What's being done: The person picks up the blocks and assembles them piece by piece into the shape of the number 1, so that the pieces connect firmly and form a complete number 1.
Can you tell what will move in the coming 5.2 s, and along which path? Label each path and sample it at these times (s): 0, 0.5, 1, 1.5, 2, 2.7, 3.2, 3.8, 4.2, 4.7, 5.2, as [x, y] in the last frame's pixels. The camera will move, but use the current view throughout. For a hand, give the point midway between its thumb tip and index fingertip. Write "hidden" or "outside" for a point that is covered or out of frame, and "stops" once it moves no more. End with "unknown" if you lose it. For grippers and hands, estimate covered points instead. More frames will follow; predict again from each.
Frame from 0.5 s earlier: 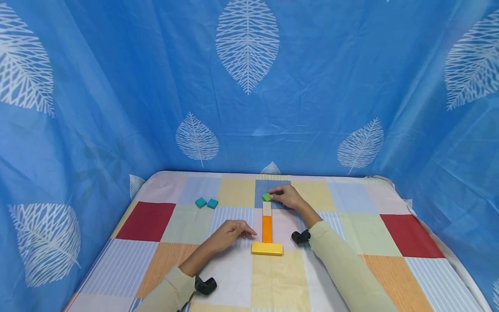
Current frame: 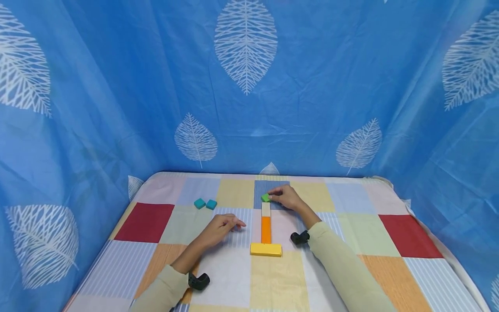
teal square block: [211, 205] [211, 205] [211, 205] [212, 205] [212, 204] [221, 204] [233, 202] [243, 202] [244, 204] [247, 203] [253, 202]
left hand: [243, 224] [232, 216] [221, 207] [214, 206] [214, 206] [222, 205] [235, 203] [244, 203] [243, 206] [246, 207] [252, 205]

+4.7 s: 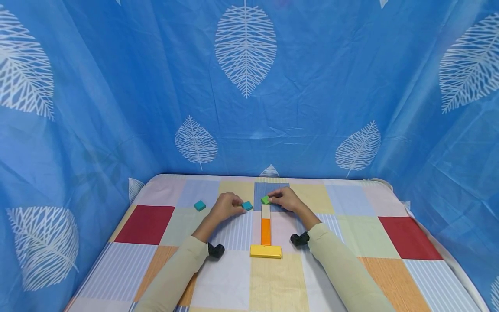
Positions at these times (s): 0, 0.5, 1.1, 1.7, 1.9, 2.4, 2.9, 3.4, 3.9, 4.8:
teal square block: [247, 205] [253, 204] [257, 202] stops
teal square block: [200, 205] [200, 205] [200, 205] [200, 205] [200, 205] [200, 205] [200, 205] [200, 205] [201, 205] [226, 205]
left hand: [246, 209] [252, 207] [257, 206] [258, 206] [257, 206] [242, 199] [219, 199] [203, 203] [202, 207] [228, 206]

